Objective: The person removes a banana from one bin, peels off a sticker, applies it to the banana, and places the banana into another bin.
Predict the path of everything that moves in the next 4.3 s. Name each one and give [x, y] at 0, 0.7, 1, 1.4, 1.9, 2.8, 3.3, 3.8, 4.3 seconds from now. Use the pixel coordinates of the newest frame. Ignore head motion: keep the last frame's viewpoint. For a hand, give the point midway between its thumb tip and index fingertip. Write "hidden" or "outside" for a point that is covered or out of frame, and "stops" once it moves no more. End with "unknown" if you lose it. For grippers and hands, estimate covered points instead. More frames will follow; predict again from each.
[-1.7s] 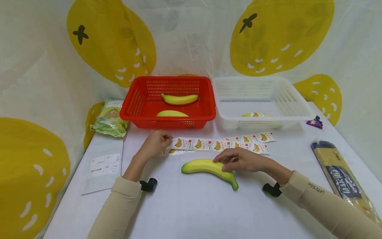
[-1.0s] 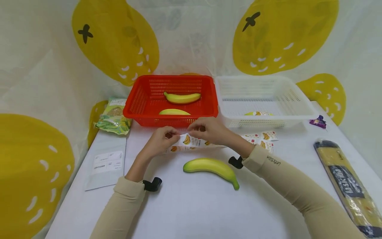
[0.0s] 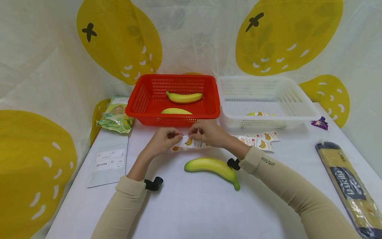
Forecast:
white sticker with banana picture: [193, 142] [194, 143] [194, 142] [195, 138] [201, 137] [205, 138] [208, 138] stops
white sticker with banana picture: [210, 146] [212, 147] [213, 147] [212, 145] [206, 145] stops
left hand: [186, 138] [187, 140] [186, 140] [184, 141] [179, 141] [176, 139] [199, 134] [208, 135] [207, 136]
right hand: [193, 137] [195, 138] [196, 136] [197, 133] [204, 132] [210, 132] [213, 133] [212, 134] [223, 132]

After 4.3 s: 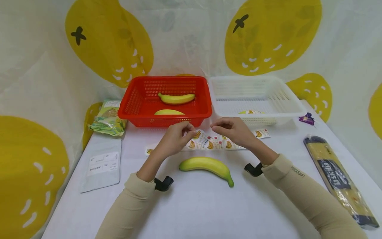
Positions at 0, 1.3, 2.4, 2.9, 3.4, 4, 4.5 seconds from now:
white sticker with banana picture: [201, 137] [207, 156] [207, 157] [208, 158] [207, 160] stops
left hand: [200, 134] [204, 156] [202, 158] [204, 156] [208, 162] stops
right hand: [215, 130] [222, 164] [221, 165] [221, 163] [217, 162] [218, 164] [220, 156]

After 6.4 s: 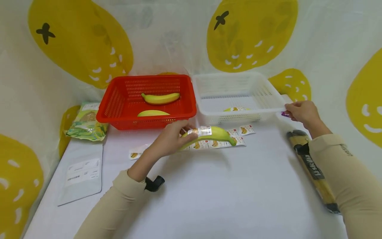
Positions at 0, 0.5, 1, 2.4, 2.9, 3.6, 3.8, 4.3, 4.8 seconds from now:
yellow banana with green ends: [208, 133] [234, 91] [243, 95] [236, 105] stops
white sticker with banana picture: [202, 131] [231, 89] [241, 93] [235, 103] stops
left hand: [201, 133] [230, 90] [240, 93] [234, 105] [234, 104] [235, 101] [237, 93] [168, 80] [101, 118]

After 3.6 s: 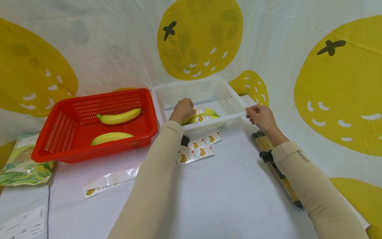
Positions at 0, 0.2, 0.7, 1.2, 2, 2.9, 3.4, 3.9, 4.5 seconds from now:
left hand: [198, 108] [198, 101] [114, 98] [37, 151] stops
right hand: [251, 110] [250, 109] [250, 109] [251, 109] [252, 105] [137, 115] [120, 130] [124, 133] [121, 131]

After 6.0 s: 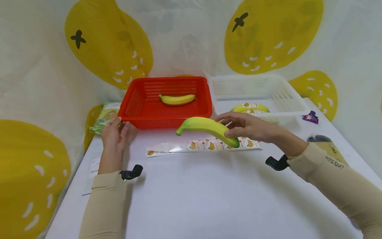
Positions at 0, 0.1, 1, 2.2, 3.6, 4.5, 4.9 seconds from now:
yellow banana with green ends: hidden [210, 132] [212, 162] stops

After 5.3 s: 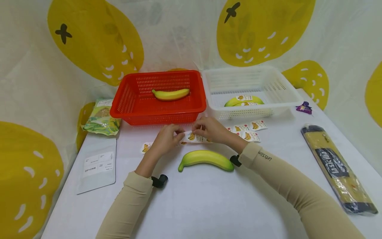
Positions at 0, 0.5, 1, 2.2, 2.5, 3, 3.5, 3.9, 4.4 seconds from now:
white sticker with banana picture: [196, 137] [198, 136] [198, 135] [202, 134] [202, 136] [204, 136] [205, 137] [206, 142] [206, 152]
left hand: [189, 135] [187, 135] [185, 137] [199, 132] [199, 133] [200, 133] [200, 134] [201, 144] [202, 152]
right hand: [197, 133] [199, 132] [200, 131] [205, 131] [205, 132] [215, 127] [218, 143] [220, 150] [221, 159]

